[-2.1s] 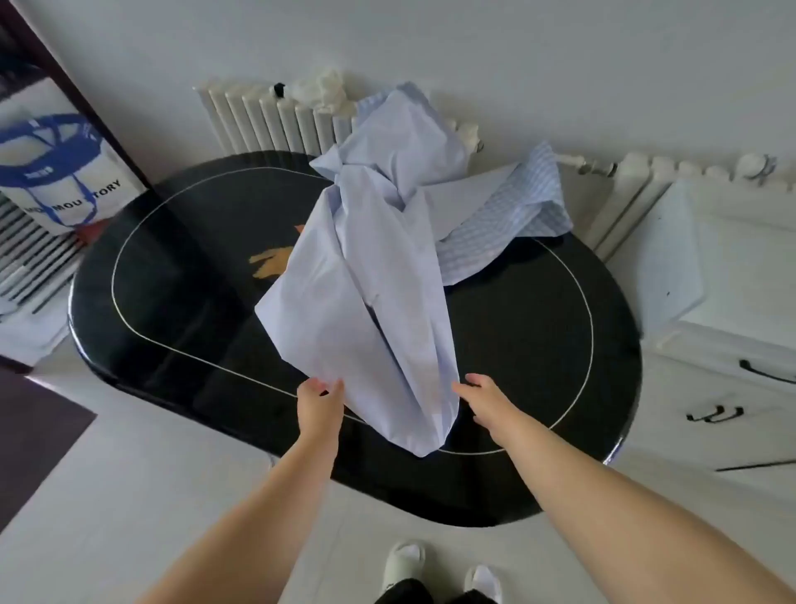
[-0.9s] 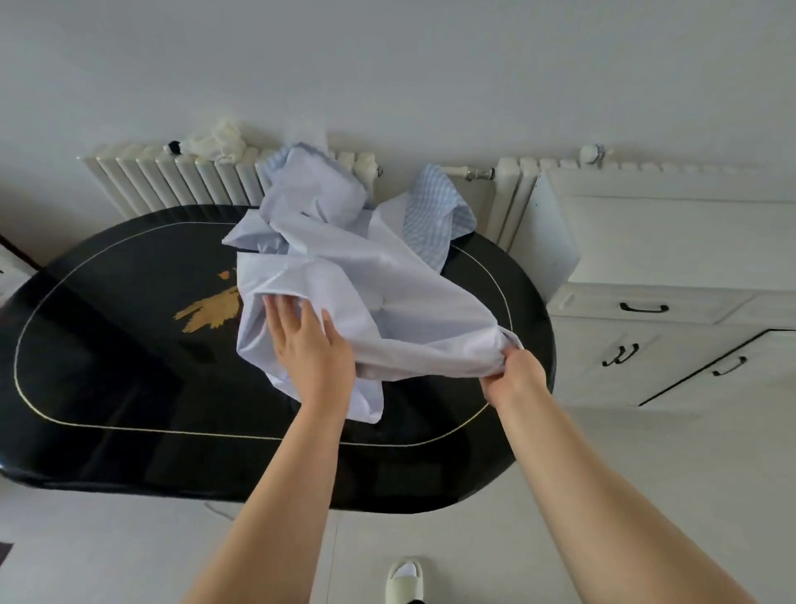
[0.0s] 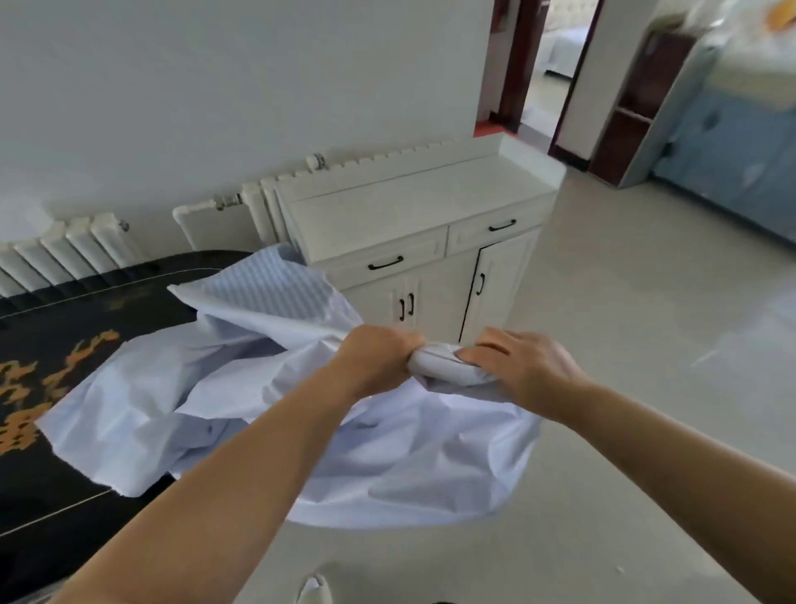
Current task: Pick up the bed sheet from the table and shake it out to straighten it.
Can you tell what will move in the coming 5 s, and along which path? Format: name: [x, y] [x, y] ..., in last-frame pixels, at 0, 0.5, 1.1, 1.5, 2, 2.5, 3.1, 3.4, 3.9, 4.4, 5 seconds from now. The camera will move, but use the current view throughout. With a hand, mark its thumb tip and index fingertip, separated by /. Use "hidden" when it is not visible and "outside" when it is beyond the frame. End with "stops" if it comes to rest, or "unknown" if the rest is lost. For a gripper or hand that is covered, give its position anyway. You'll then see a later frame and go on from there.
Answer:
light blue checked bed sheet: [292, 405] [415, 451] [443, 434] [496, 408] [495, 366] [482, 371] [457, 365] [421, 379] [450, 333] [463, 323] [466, 314]
left hand: [413, 354]/[414, 343] [511, 349]/[521, 356] [509, 349]/[524, 279] [507, 256]/[525, 263] [462, 185]/[467, 189] [475, 112]/[482, 107] [510, 162]/[505, 167] [559, 214]/[539, 221] [414, 325]/[405, 330] [425, 363]/[427, 341] [408, 374]/[396, 372]
right hand: [474, 367]/[455, 349] [564, 341]/[506, 376] [541, 330]/[546, 336] [556, 334]/[562, 324] [613, 322]/[628, 326] [496, 348]/[507, 321] [498, 317]/[537, 275] [459, 281]/[467, 288] [510, 212]/[514, 230] [509, 192]/[499, 200] [515, 178]/[507, 183]

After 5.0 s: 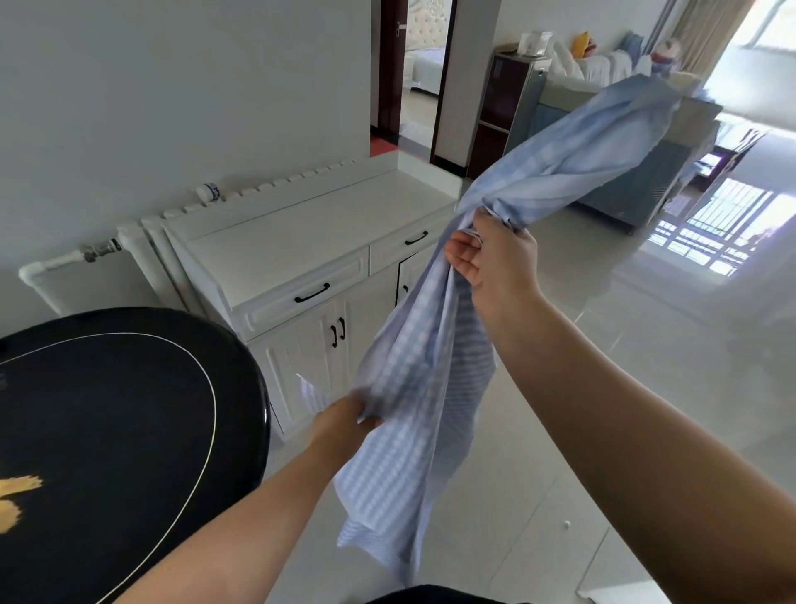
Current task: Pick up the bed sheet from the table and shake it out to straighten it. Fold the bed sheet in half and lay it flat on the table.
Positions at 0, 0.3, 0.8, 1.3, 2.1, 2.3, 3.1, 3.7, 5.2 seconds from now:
light blue checked bed sheet: [435, 342] [447, 365] [403, 459] [403, 466] [405, 432] [405, 430] [425, 432] [411, 450] [404, 491]
left hand: [381, 411]/[366, 413] [324, 379]/[325, 379] [385, 363]/[384, 369] [367, 401]/[368, 393] [332, 369]/[282, 373] [332, 381]/[334, 385] [276, 414]/[295, 388] [358, 412]/[339, 388] [382, 325]/[380, 325]
right hand: [473, 214]/[465, 217] [531, 241]/[528, 240] [413, 353]/[436, 314] [418, 344]/[438, 355] [412, 290]/[422, 308] [409, 282]/[427, 297] [419, 275]/[443, 298] [395, 279]/[411, 303] [378, 341]/[396, 322]

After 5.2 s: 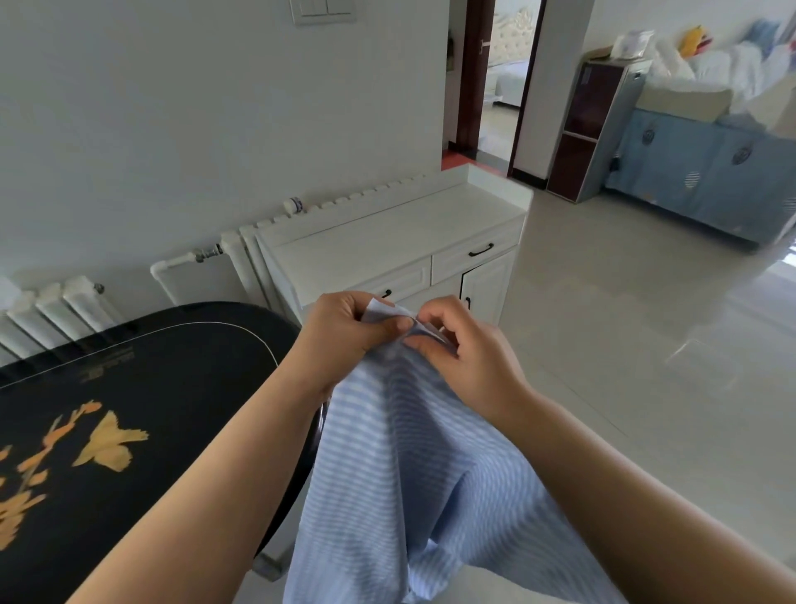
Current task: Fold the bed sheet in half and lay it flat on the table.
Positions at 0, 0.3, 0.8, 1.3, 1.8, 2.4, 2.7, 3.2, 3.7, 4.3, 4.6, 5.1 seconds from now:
light blue checked bed sheet: [417, 479] [408, 483] [415, 483] [427, 468] [427, 472] [420, 473] [424, 481] [433, 488] [439, 484] [453, 439] [487, 425] [497, 407]
left hand: [410, 322]/[409, 321] [404, 322]/[410, 323] [413, 313]/[414, 319] [386, 305]/[383, 304] [350, 322]/[352, 318] [363, 328]/[356, 325] [369, 327]/[356, 332] [362, 309]/[374, 322] [413, 243]/[422, 267] [381, 188]/[390, 201] [334, 200]/[344, 211] [287, 216]/[297, 227]
right hand: [405, 336]/[423, 320] [422, 335]/[438, 346] [443, 372]/[461, 389] [456, 364]/[494, 403] [454, 385]/[472, 398] [462, 397]/[481, 402] [463, 404]/[482, 406] [467, 399]/[478, 405] [487, 470]/[503, 484] [539, 466]/[536, 461] [613, 353]/[606, 342] [606, 268]/[617, 283]

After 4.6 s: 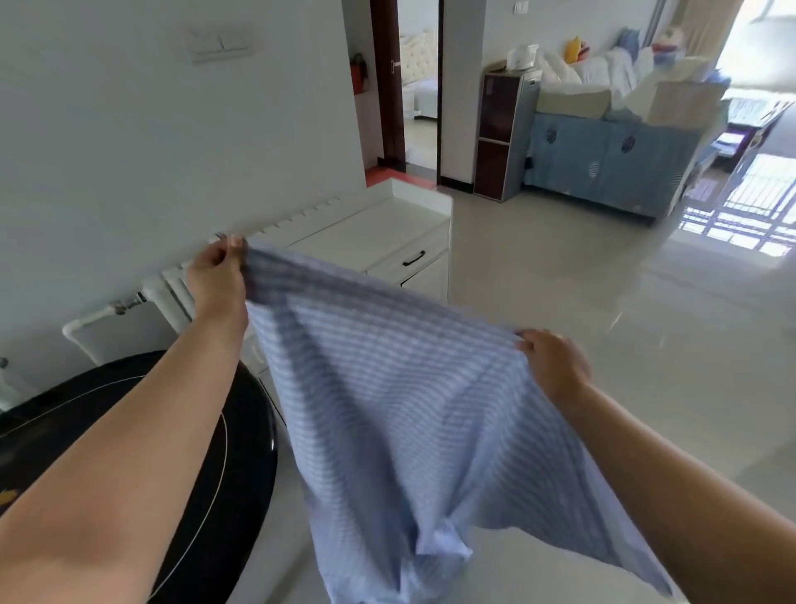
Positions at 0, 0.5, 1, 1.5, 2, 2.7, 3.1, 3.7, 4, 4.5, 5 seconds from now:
light blue checked bed sheet: [417, 423] [423, 404] [405, 399] [396, 400] [400, 391] [379, 405] [369, 385] [375, 369] [353, 393] [326, 400] [322, 393]
left hand: [236, 234]/[246, 244] [190, 256]/[204, 265] [183, 233]/[199, 246] [175, 243]/[195, 260] [316, 217]/[314, 225] [397, 273]/[373, 278] [316, 211]/[295, 229] [262, 207]/[267, 231] [226, 242]/[205, 247] [224, 233]/[233, 241] [199, 246]/[201, 255]
right hand: [519, 336]/[515, 327] [497, 262]/[509, 273] [503, 303]/[523, 310] [500, 282]/[505, 297] [427, 240]/[428, 256] [394, 251]/[407, 265] [447, 328]/[460, 332] [537, 280]/[522, 271] [415, 340]/[399, 336] [434, 404]/[413, 396] [447, 356]/[426, 331]

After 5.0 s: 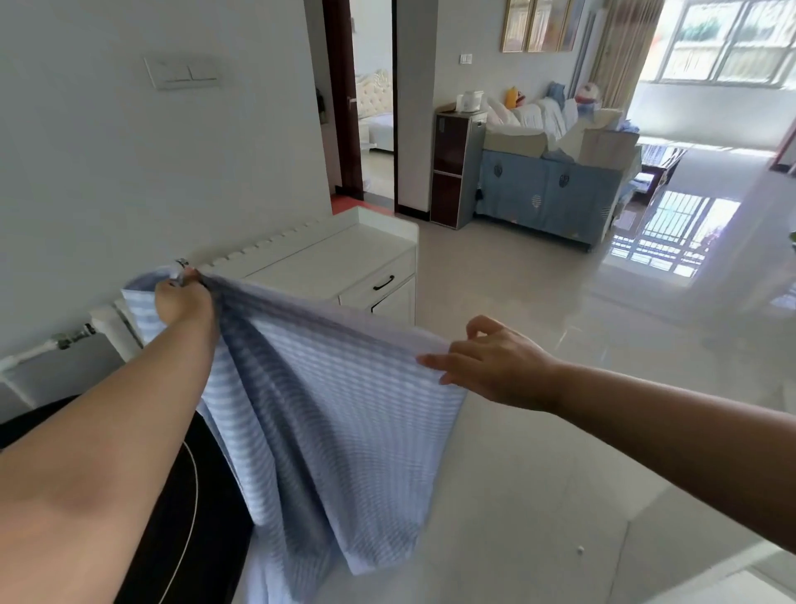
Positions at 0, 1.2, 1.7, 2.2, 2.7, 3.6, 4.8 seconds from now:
light blue checked bed sheet: [323, 417] [334, 397] [345, 381] [359, 400] [358, 410] [387, 451] [392, 458]
left hand: [186, 272]/[184, 282] [212, 242]/[218, 256] [213, 243]/[217, 265] [259, 247]/[262, 252] [272, 259]/[281, 281] [334, 271]/[376, 309] [373, 310]/[385, 317]
right hand: [449, 372]/[429, 350] [477, 311]/[495, 302] [497, 243]/[499, 256] [438, 286]/[402, 255] [433, 313]/[404, 305] [368, 328]/[385, 335] [389, 307]/[400, 325]

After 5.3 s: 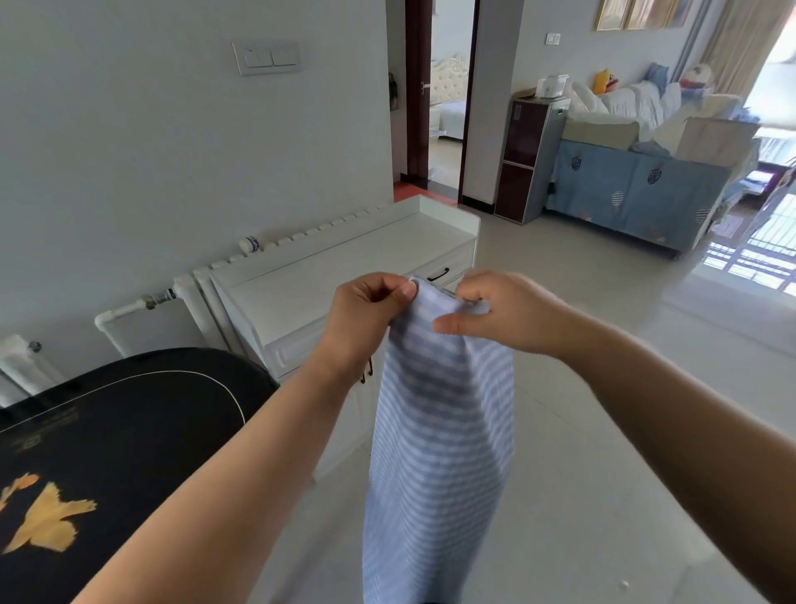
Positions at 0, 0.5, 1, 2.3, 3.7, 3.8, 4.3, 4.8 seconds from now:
light blue checked bed sheet: [435, 436] [435, 375] [401, 368] [366, 388] [250, 363] [183, 391] [22, 468] [27, 492]
left hand: [407, 285]/[417, 292] [357, 190]/[369, 195] [290, 191]/[298, 195] [227, 240]/[245, 240] [159, 208]/[189, 211] [91, 234]/[127, 239] outside outside
right hand: [433, 323]/[476, 321] [503, 333]/[513, 311] [555, 358]/[577, 367] [494, 288]/[491, 290] [280, 343]/[302, 357] [163, 397]/[200, 402] outside/[41, 501] outside

